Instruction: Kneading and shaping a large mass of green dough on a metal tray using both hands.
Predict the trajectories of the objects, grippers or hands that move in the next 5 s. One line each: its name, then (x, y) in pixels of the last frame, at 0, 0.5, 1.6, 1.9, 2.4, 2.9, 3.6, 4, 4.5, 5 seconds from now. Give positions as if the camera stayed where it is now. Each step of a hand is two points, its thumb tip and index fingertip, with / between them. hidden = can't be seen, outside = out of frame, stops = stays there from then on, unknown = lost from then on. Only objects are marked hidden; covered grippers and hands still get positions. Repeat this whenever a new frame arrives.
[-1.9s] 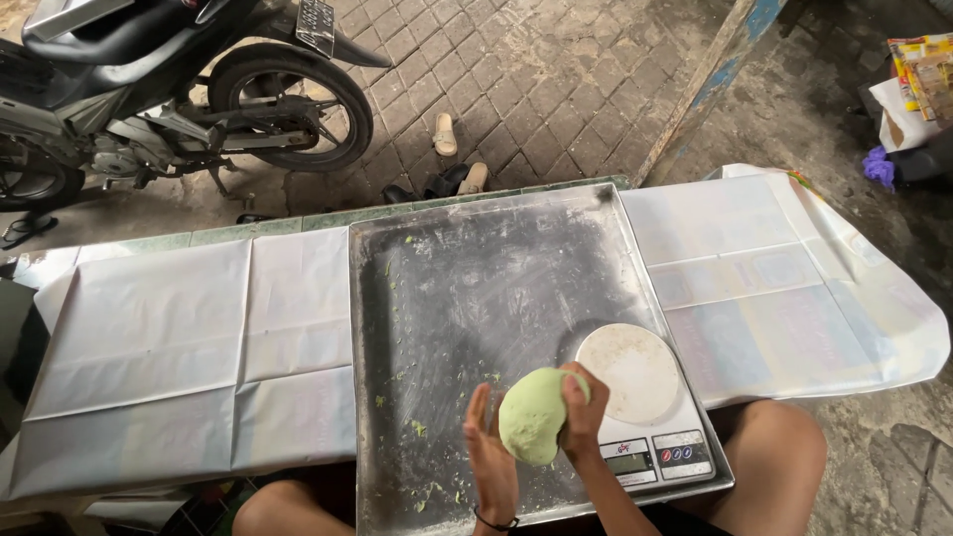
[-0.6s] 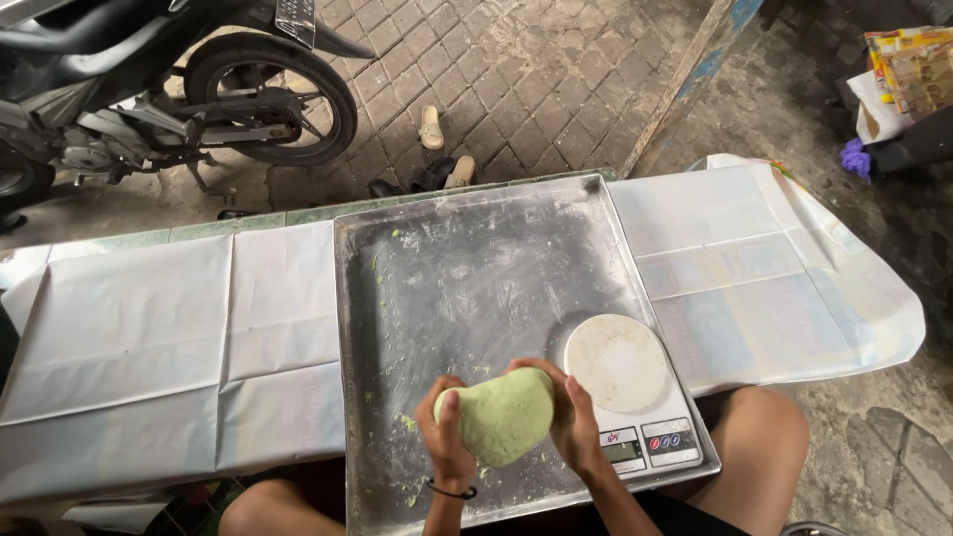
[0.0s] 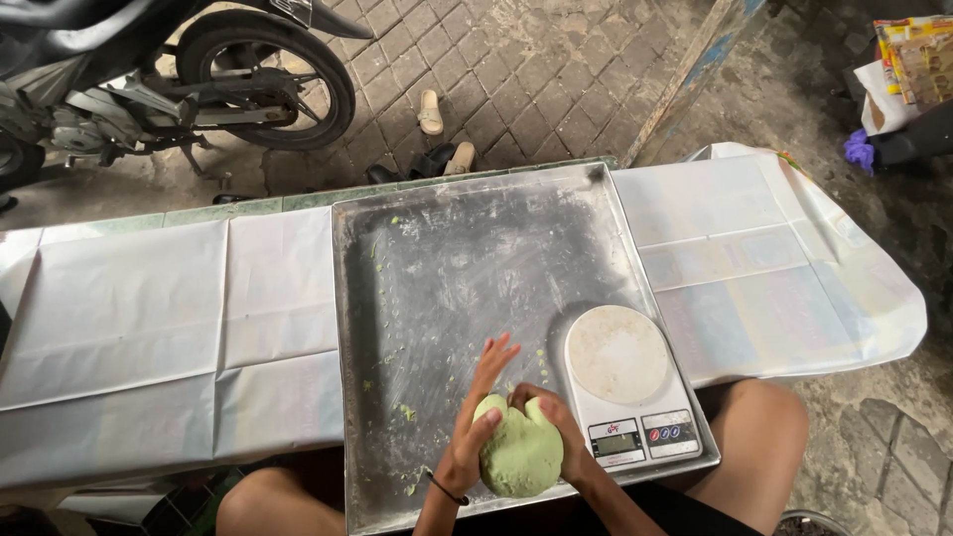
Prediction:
green dough: (520, 450) (522, 451) (521, 409) (520, 430) (529, 411) (490, 354) (481, 356) (481, 341) (484, 334) (500, 339)
left hand: (503, 419)/(519, 349) (478, 383)/(482, 332) (479, 372)/(499, 358) (486, 374)/(516, 381) (547, 429)/(521, 371) (513, 371)/(473, 337) (467, 354)/(466, 331) (457, 312)/(466, 330) (446, 311)/(464, 305) (467, 351)/(465, 328)
right hand: (541, 403)/(521, 406) (546, 404)/(503, 401) (531, 414)/(516, 366) (534, 410)/(532, 422) (567, 379)/(549, 402) (521, 327)/(517, 290) (467, 367)/(481, 332) (469, 333)/(497, 333) (476, 309)/(499, 324) (517, 325)/(517, 322)

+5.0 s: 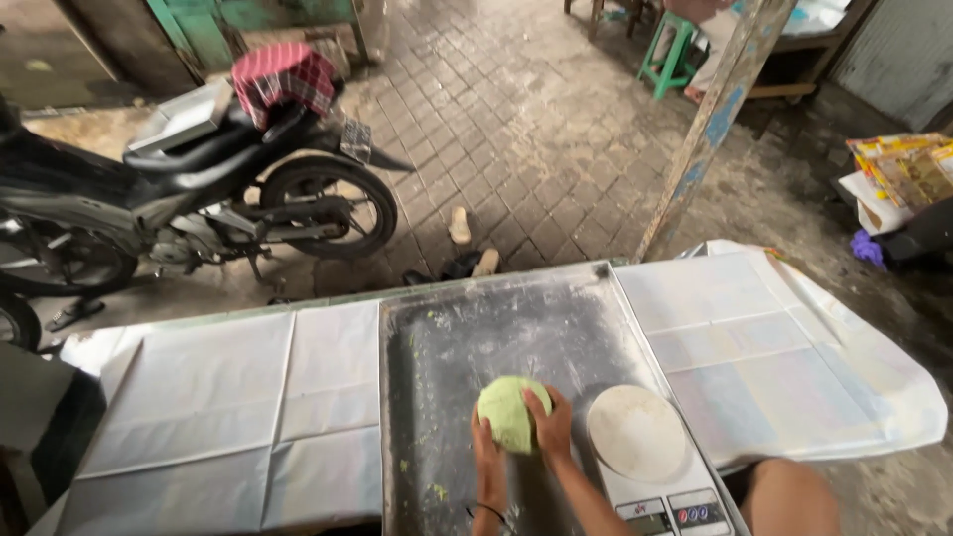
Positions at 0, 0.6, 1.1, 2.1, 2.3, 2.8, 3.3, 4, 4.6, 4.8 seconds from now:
green dough: (512, 412) (513, 457) (534, 479) (530, 485) (531, 487) (516, 451) (537, 452) (513, 468) (530, 508) (528, 516)
left hand: (482, 424)/(481, 404) (505, 456)/(491, 432) (514, 473)/(526, 428) (533, 523)/(510, 469) (543, 524)/(533, 471) (537, 453)/(503, 410) (496, 436)/(483, 404) (495, 463)/(476, 449) (513, 505)/(518, 418) (492, 511)/(514, 417)
right hand: (527, 397)/(527, 396) (535, 460)/(525, 417) (552, 468)/(535, 457) (571, 459)/(557, 393) (569, 460)/(541, 390) (550, 400)/(516, 379) (577, 399)/(565, 397) (566, 428)/(535, 418) (555, 501)/(531, 487) (561, 495)/(527, 476)

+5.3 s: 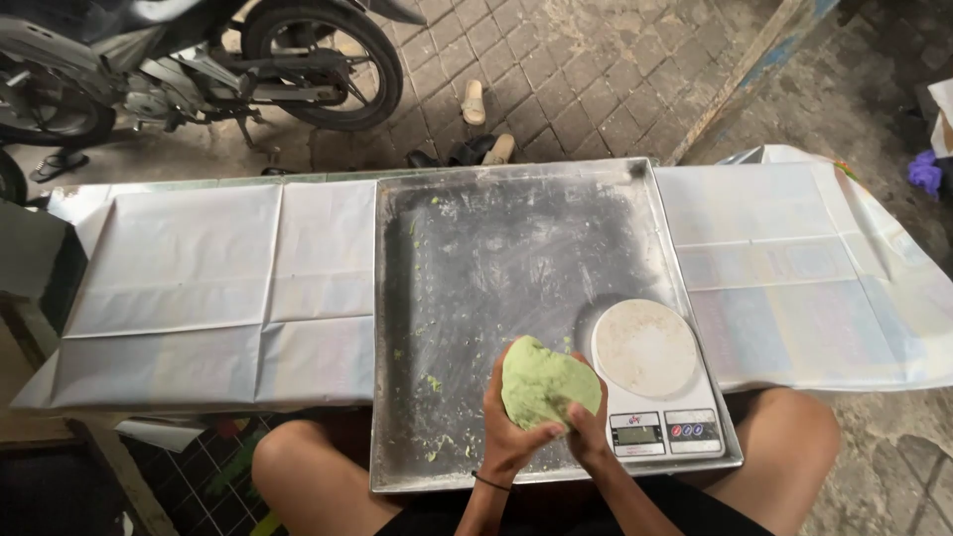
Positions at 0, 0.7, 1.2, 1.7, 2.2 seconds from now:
green dough: (546, 387) (523, 381) (535, 340) (523, 338) (517, 332)
left hand: (564, 421)/(524, 340) (545, 400)/(509, 351) (533, 337)/(520, 298) (508, 315)/(519, 316) (492, 319)/(502, 288)
right hand: (566, 411)/(551, 365) (539, 394)/(543, 323) (521, 340)/(543, 339) (522, 339)/(543, 301) (519, 327)/(533, 315)

